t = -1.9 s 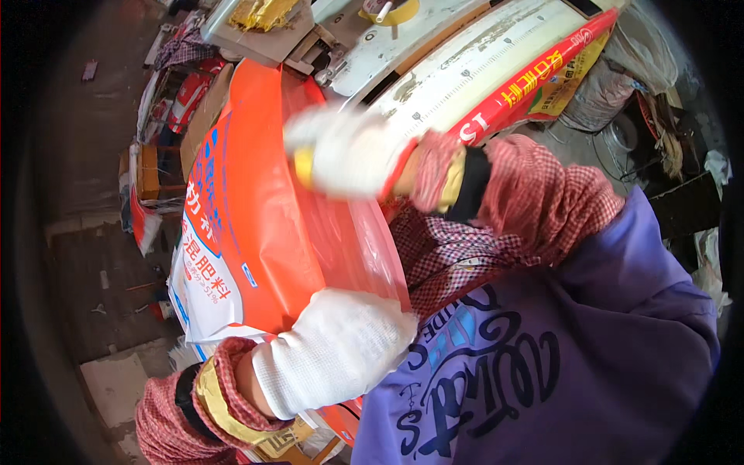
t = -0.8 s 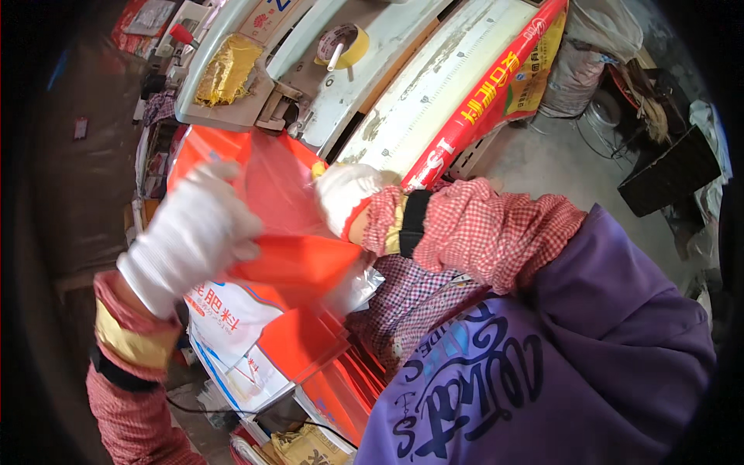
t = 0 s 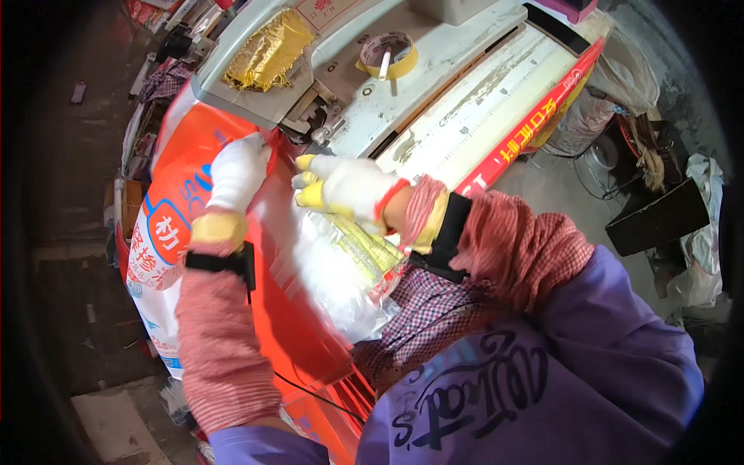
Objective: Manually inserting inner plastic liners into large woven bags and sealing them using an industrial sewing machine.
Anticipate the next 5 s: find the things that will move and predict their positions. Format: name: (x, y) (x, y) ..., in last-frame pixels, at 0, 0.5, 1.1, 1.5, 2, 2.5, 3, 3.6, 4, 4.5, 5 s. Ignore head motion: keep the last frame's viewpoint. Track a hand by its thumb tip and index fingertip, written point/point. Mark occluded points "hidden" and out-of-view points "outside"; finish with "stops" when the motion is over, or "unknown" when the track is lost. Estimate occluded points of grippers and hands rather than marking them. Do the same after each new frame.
orange and white woven bag with plastic liner: (180, 209) (157, 284) (206, 268) (249, 301) (248, 344) (257, 374) (253, 407) outside (317, 436) (297, 431) (297, 431)
orange and white woven bag with plastic liner: (291, 337) (291, 337) (291, 337) (291, 337) (291, 337) (291, 337) (291, 337) (291, 337) (291, 337) (291, 337) (214, 353)
left hand: (268, 154)/(260, 159) (143, 358)/(106, 342) (201, 356)/(195, 346) (227, 391)/(222, 385) (209, 393)/(210, 396) (294, 438)/(271, 433) (342, 445)/(340, 429) outside (410, 440)/(421, 440) (350, 424)/(347, 428) (319, 300)/(311, 299)
right hand: (307, 203)/(298, 166) (217, 292)/(216, 283) (323, 280)/(321, 271) (214, 182)/(183, 158) (268, 220)/(266, 195) (341, 258)/(323, 241) (340, 274)/(319, 262) (305, 377)/(300, 372) (330, 338)/(328, 334) (345, 356)/(343, 352) (370, 352)/(362, 346)

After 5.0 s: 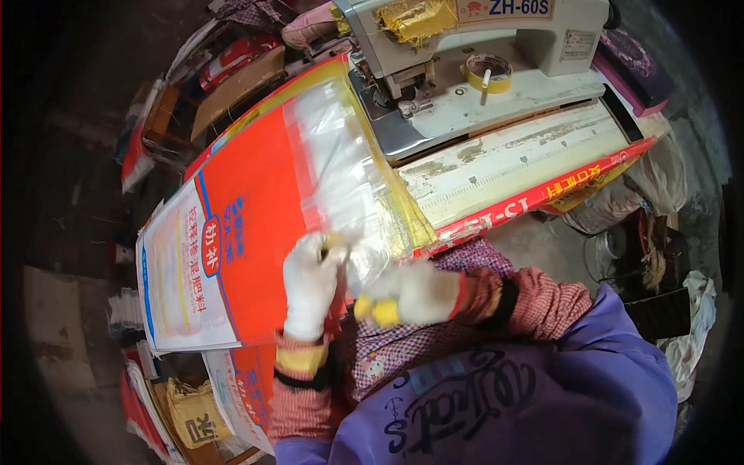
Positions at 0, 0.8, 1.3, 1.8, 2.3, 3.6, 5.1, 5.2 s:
orange and white woven bag with plastic liner: (232, 244) (229, 238) (232, 253) (258, 286) (252, 281) (257, 241) (295, 199) (292, 194)
left hand: (341, 251)/(331, 248) (257, 267)/(252, 276) (168, 340)/(164, 341) (221, 246)/(202, 205) (280, 129)/(284, 123) (252, 5)/(248, 6) (313, 37)/(311, 37) (310, 30)/(309, 31)
right hand: (374, 318)/(365, 312) (336, 248)/(347, 239) (267, 247)/(254, 233) (253, 176)/(258, 184) (267, 245)/(259, 213) (385, 241)/(385, 228) (406, 160)/(408, 160) (397, 149)/(399, 150)

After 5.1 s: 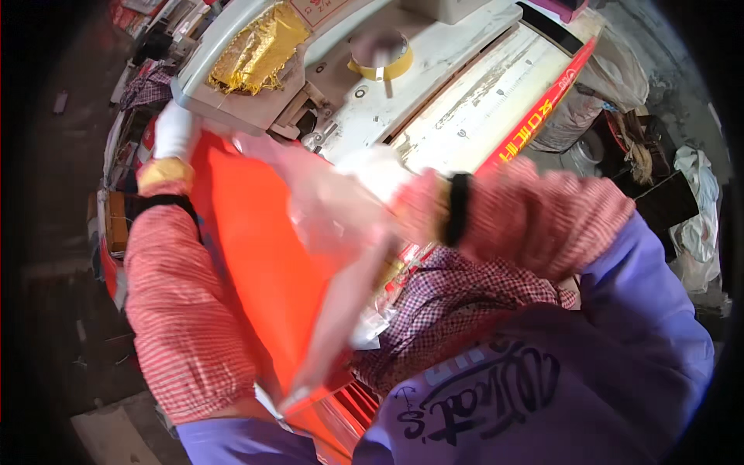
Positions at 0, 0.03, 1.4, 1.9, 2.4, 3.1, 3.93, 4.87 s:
orange and white woven bag with plastic liner: (265, 256) (260, 253) (268, 264) (223, 230) (229, 235) (256, 250) (220, 234) (161, 294)
left hand: (195, 107)/(194, 107) (188, 104)/(188, 104) (428, 419)/(421, 405) (223, 352)/(236, 324) (344, 368)/(312, 373) (449, 358)/(445, 349) (402, 307)/(389, 302) (199, 385)/(142, 363)
right hand: (337, 195)/(339, 192) (323, 188)/(326, 185) (352, 218)/(358, 213) (303, 218)/(305, 216) (306, 172)/(315, 183) (314, 166)/(325, 177) (334, 196)/(341, 188) (245, 261)/(245, 255)

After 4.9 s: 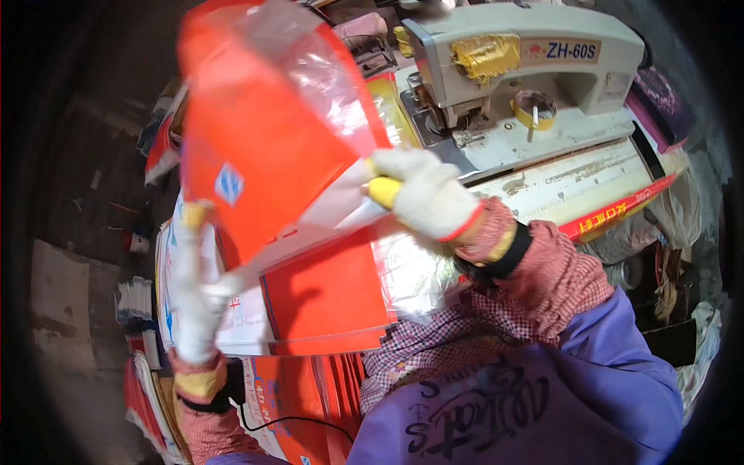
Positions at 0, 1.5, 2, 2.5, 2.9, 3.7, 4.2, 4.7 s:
orange and white woven bag with plastic liner: (273, 163) (274, 324) (236, 401) (232, 398) (229, 428) (276, 406) (268, 390) (268, 390)
orange and white woven bag with plastic liner: (279, 302) (279, 302) (279, 302) (279, 302) (279, 302) (279, 302) (279, 302) (276, 253)
left hand: (241, 266)/(197, 208) (321, 424)/(320, 414) (344, 449)/(342, 437) (333, 455)/(329, 444) outside (356, 437)/(363, 448) (357, 355)/(348, 359) (386, 292)/(381, 288)
right hand: (380, 184)/(377, 182) (434, 287)/(423, 255) (406, 270)/(391, 248) (377, 330)/(349, 325) (322, 297)/(307, 281) (332, 325)/(336, 321) (350, 345)/(339, 339) (427, 269)/(425, 273)

